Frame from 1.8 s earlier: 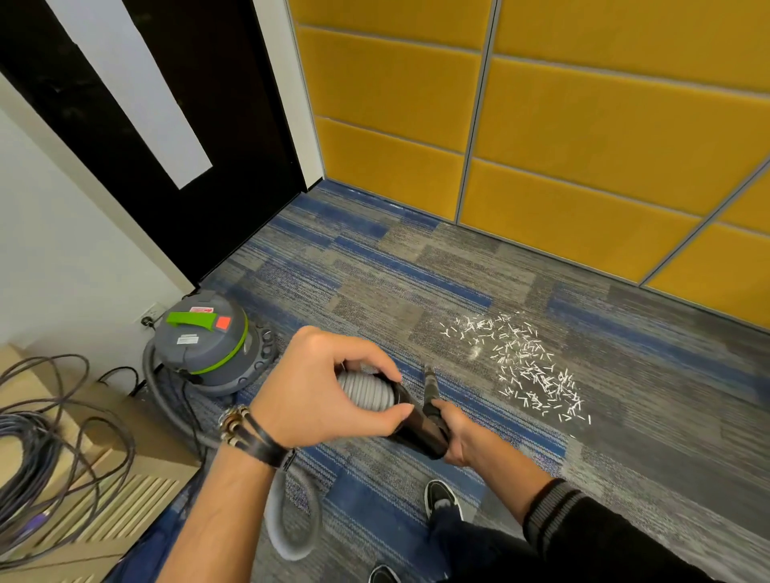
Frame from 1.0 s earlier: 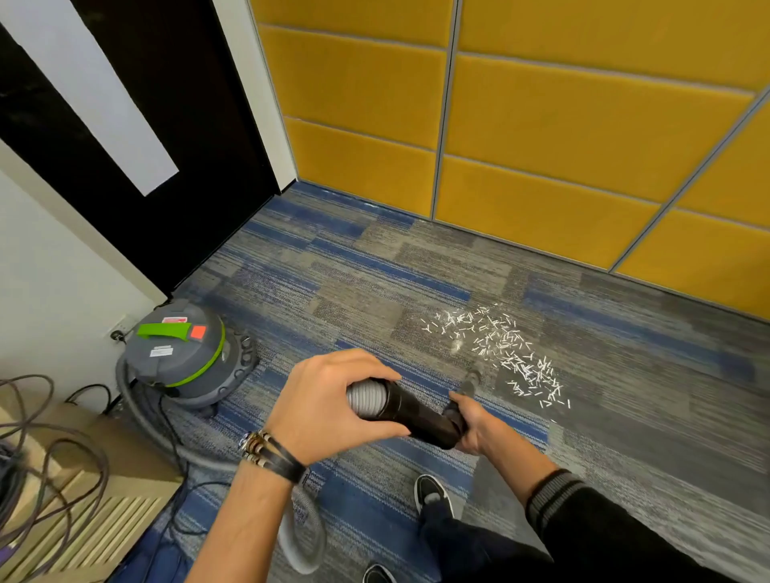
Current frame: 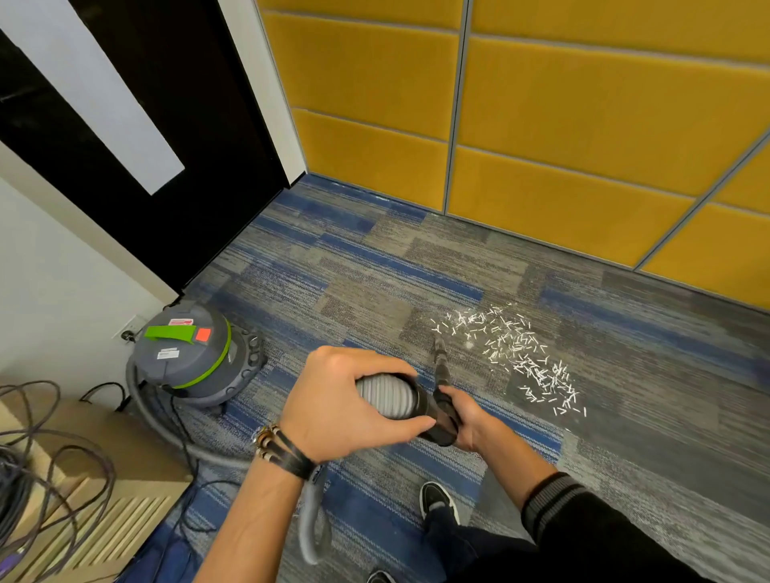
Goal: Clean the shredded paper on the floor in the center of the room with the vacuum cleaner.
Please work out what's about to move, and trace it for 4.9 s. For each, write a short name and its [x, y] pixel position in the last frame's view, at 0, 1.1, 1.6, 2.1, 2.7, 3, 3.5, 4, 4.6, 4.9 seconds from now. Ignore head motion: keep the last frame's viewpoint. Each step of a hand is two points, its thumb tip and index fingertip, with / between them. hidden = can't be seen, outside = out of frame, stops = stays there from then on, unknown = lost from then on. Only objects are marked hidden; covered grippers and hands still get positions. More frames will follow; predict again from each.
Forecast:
black vacuum wand with grey hose: [438, 421] [434, 421] [434, 442] [432, 468] [430, 452] [473, 461] [480, 455] [476, 449] [460, 468] [448, 485]
left hand: [430, 416]/[419, 376] [417, 409]/[405, 380] [407, 435]/[396, 396] [387, 465]/[380, 430] [410, 471]/[403, 428] [460, 483]/[451, 439] [471, 472]/[463, 430] [458, 452]/[449, 418] [432, 475]/[425, 438] [414, 495]/[408, 455]
right hand: [438, 388]/[426, 401] [451, 391]/[443, 407] [451, 407]/[439, 422] [460, 429]/[453, 444] [438, 409]/[433, 421] [479, 418]/[470, 433] [480, 412]/[471, 428] [483, 411]/[479, 427] [480, 429]/[475, 444] [470, 439]/[461, 457]

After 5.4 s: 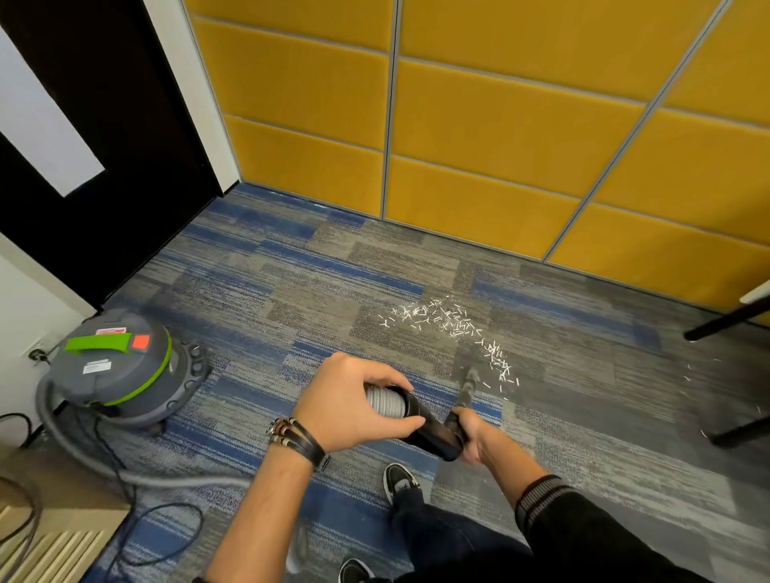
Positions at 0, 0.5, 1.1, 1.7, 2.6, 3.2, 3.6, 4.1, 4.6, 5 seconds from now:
black vacuum wand with grey hose: [437, 438] [455, 469] [441, 445] [443, 363] [457, 330] [433, 329] [438, 320] [464, 302] [473, 314] [459, 314]
left hand: [421, 417]/[413, 390] [424, 436]/[417, 411] [420, 442]/[415, 406] [425, 302]/[424, 288] [450, 262]/[447, 252] [424, 257]/[420, 249] [427, 246]/[423, 240] [460, 235]/[452, 231] [480, 246]/[469, 239] [470, 246]/[460, 241]
right hand: [454, 409]/[446, 425] [487, 448]/[477, 464] [440, 414]/[433, 427] [462, 367]/[454, 377] [473, 342]/[463, 351] [457, 340]/[443, 350] [459, 337]/[450, 344] [478, 315]/[472, 322] [478, 321]/[464, 337] [468, 321]/[450, 333]

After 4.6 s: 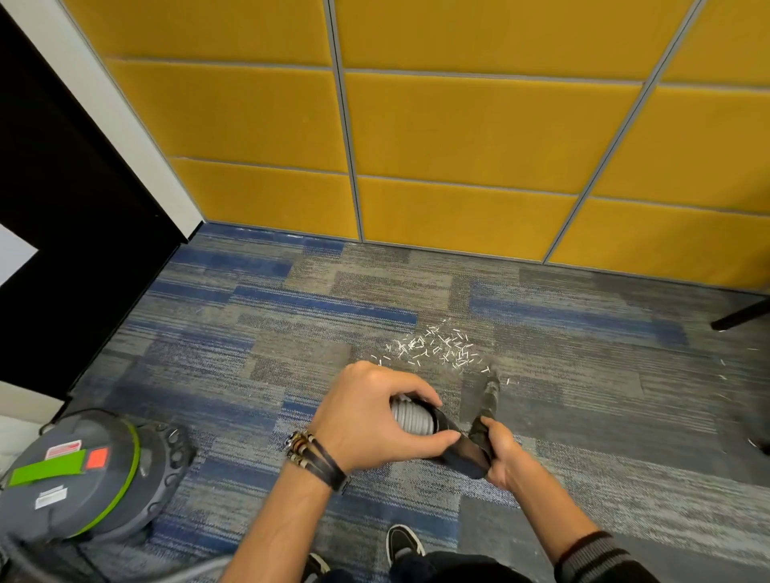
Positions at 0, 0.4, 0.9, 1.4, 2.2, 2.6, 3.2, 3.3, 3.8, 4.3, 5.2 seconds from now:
black vacuum wand with grey hose: [467, 454] [448, 465] [446, 475] [438, 481] [412, 494] [327, 497] [282, 497] [261, 498] [232, 502] [208, 520] [242, 447]
left hand: [458, 428]/[442, 403] [442, 442]/[427, 418] [448, 470]/[422, 428] [417, 527]/[407, 455] [358, 536]/[351, 482] [242, 546]/[245, 497] [164, 540]/[176, 495] [139, 543]/[151, 495] [102, 537]/[114, 496] [54, 561]/[70, 519] [127, 457]/[134, 428]
right hand: [478, 420]/[463, 440] [465, 425]/[445, 444] [456, 435]/[442, 449] [435, 440]/[434, 447] [435, 438]/[428, 452] [359, 435]/[356, 451] [329, 438]/[325, 453] [313, 437]/[309, 451] [300, 443]/[296, 459] [288, 461]/[282, 477] [303, 406]/[296, 421]

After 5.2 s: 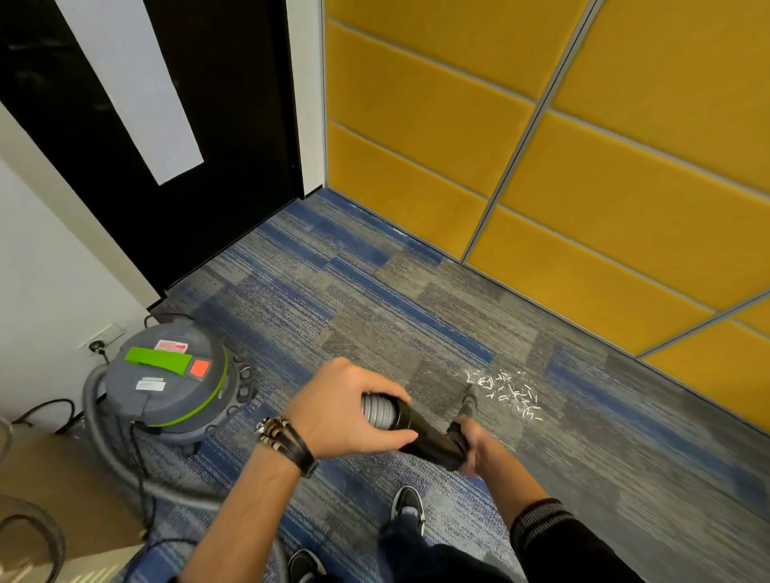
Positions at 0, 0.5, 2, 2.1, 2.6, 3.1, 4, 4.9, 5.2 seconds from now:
black vacuum wand with grey hose: [438, 447] [445, 442] [478, 409] [482, 416] [495, 415] [494, 427] [519, 437] [559, 433] [553, 402]
left hand: [419, 432]/[414, 404] [426, 414]/[423, 387] [486, 387]/[479, 360] [489, 396]/[484, 368] [509, 395]/[501, 370] [507, 398]/[498, 377] [537, 406]/[530, 384] [594, 391]/[588, 369] [584, 352]/[579, 337]
right hand: [454, 420]/[447, 433] [467, 423]/[461, 435] [474, 387]/[468, 400] [481, 395]/[474, 407] [492, 395]/[484, 405] [499, 412]/[492, 421] [520, 417]/[510, 426] [546, 418]/[529, 429] [548, 402]/[540, 409]

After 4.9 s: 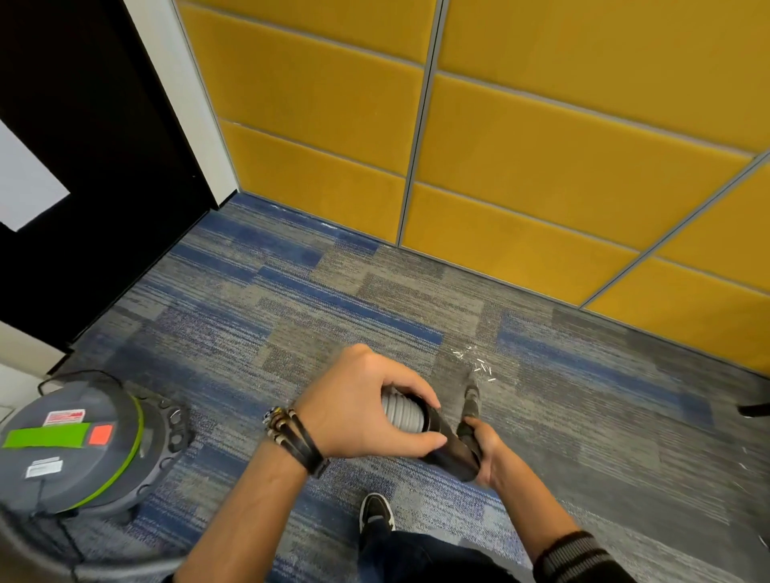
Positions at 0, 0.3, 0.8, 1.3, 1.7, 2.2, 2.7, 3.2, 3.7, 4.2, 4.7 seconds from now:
black vacuum wand with grey hose: [455, 454] [446, 420] [457, 411] [444, 407] [480, 409] [457, 376] [476, 372] [480, 380] [417, 404] [442, 396] [409, 414]
left hand: [441, 435]/[437, 404] [431, 385]/[428, 363] [459, 381]/[452, 355] [443, 371]/[439, 353] [476, 366]/[475, 350] [458, 340]/[455, 323] [475, 331]/[471, 317] [466, 341]/[462, 328] [417, 370]/[411, 352] [426, 366]/[420, 351] [392, 375]/[387, 356]
right hand: [462, 421]/[449, 435] [463, 403]/[456, 412] [459, 387]/[447, 396] [454, 382]/[445, 394] [484, 391]/[476, 402] [457, 360]/[451, 372] [482, 362]/[478, 373] [489, 369]/[486, 380] [432, 382]/[422, 393] [461, 376]/[455, 387] [428, 390]/[418, 401]

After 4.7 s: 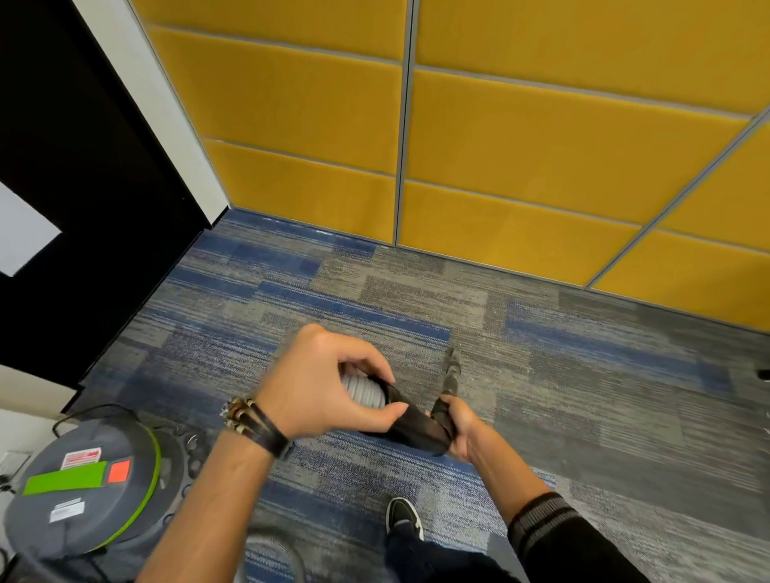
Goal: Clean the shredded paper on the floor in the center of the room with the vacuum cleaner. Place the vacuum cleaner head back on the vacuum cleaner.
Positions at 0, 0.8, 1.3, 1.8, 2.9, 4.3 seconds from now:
black vacuum wand with grey hose: [423, 430] [449, 495] [343, 467] [329, 451] [55, 366] [98, 433]
left hand: [401, 405]/[394, 383] [428, 484]/[417, 454] [293, 469]/[281, 441] [272, 424]/[250, 387] outside [24, 456]/[36, 456]
right hand: [441, 398]/[432, 410] [463, 448]/[450, 458] [379, 419]/[373, 437] [354, 421]/[340, 435] [146, 389]/[160, 364] [158, 441]/[160, 426]

